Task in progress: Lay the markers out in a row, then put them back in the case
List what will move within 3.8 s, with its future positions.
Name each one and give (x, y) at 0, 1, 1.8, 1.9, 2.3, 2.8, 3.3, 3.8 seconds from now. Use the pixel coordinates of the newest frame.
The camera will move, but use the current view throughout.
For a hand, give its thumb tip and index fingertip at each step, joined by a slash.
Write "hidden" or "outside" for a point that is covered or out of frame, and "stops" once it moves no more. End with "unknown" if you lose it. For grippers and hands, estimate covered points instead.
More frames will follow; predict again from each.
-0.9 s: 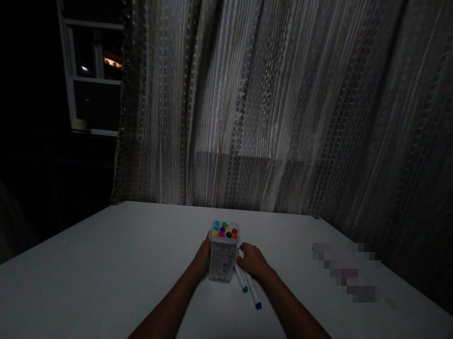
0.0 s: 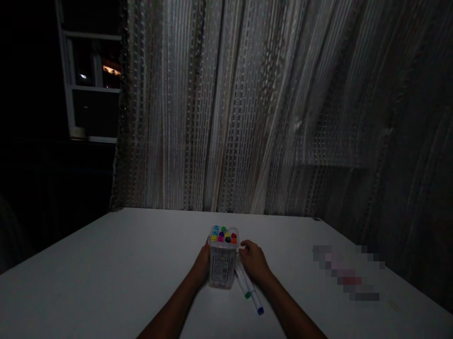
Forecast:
clear plastic marker case: (223, 259) (223, 249) (220, 248) stops
left hand: (213, 236)/(222, 237) (216, 219)/(218, 216) (207, 223)/(217, 223) unknown
right hand: (241, 250)/(238, 244) (227, 242)/(226, 226) (220, 248)/(224, 233) (218, 249)/(225, 234) (219, 250)/(228, 239) (225, 238)/(223, 223) (217, 225)/(220, 234) (226, 219)/(225, 228)

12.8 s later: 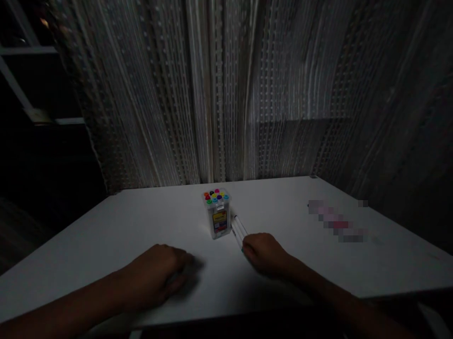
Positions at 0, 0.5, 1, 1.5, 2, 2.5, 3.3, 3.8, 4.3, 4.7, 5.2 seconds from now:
white marker with blue cap: (242, 232) (248, 241) (247, 176) (224, 185) (219, 189) (220, 196) stops
left hand: (186, 275)/(193, 273) (221, 221)/(215, 205) (218, 207)/(214, 191) (216, 207)/(213, 190) (218, 210)/(216, 196) (219, 210)/(216, 196) (223, 215)/(218, 198) stops
right hand: (251, 251)/(251, 256) (255, 246)/(254, 246) (259, 174)/(258, 178) (228, 179)/(224, 176) (219, 191)/(217, 192) (230, 185)/(225, 185) (240, 227)/(237, 219) stops

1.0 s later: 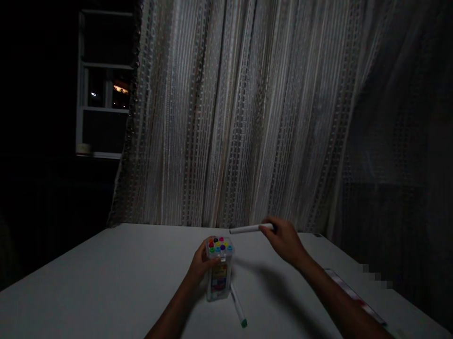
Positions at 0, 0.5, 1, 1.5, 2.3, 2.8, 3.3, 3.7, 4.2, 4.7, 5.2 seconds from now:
white marker with blue cap: (251, 228) (228, 233) (222, 237) (222, 244) stops
left hand: (220, 257)/(216, 238) (218, 257)/(215, 236) (220, 260)/(218, 243) (220, 260)/(218, 243) (223, 267)/(219, 246) (223, 267)/(219, 248) stops
right hand: (260, 227)/(260, 230) (231, 226)/(228, 224) (221, 238)/(219, 239) (233, 234)/(228, 233) (238, 287)/(234, 275) stops

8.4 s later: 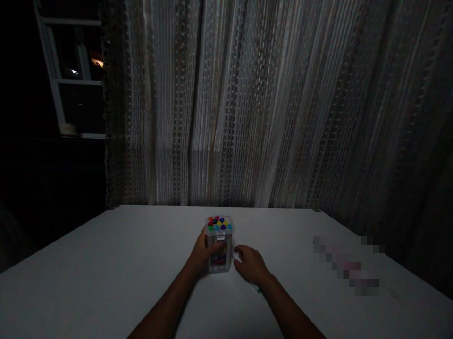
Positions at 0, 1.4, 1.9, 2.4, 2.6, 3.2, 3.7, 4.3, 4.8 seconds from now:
white marker with green cap: (248, 273) (248, 273) (244, 262) (250, 210) (234, 196) (225, 212) (229, 215) stops
right hand: (236, 259)/(234, 250) (236, 259)/(233, 251) (240, 261)/(236, 241) (248, 196)/(253, 184) (238, 183)/(242, 173) (225, 208)/(223, 209) (226, 214)/(226, 217) (229, 218)/(222, 220) (230, 204)/(230, 207)

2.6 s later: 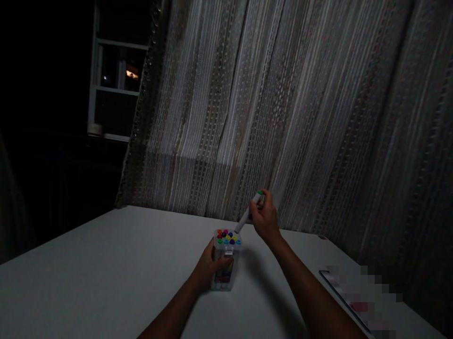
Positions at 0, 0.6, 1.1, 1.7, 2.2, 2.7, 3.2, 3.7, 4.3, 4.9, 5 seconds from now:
white marker with green cap: (248, 213) (234, 227) (238, 231) (237, 233) (239, 230) (241, 223) (238, 232) (239, 234) (238, 233) (244, 213) (240, 214)
left hand: (231, 259)/(227, 239) (231, 258)/(228, 237) (231, 258)/(228, 238) (232, 260)/(230, 241) (231, 261)/(228, 242) (231, 262)/(228, 243) (230, 261)/(228, 243) (231, 262)/(228, 241) (222, 256)/(226, 244) stops
right hand: (251, 200)/(255, 191) (234, 224)/(232, 224) (234, 230)/(233, 233) (238, 234)/(230, 235) (240, 220)/(240, 223) (243, 204)/(246, 210) (237, 218)/(240, 223) (235, 234)/(238, 236) (235, 231)/(237, 235) (252, 191)/(253, 198) (252, 190)/(253, 197)

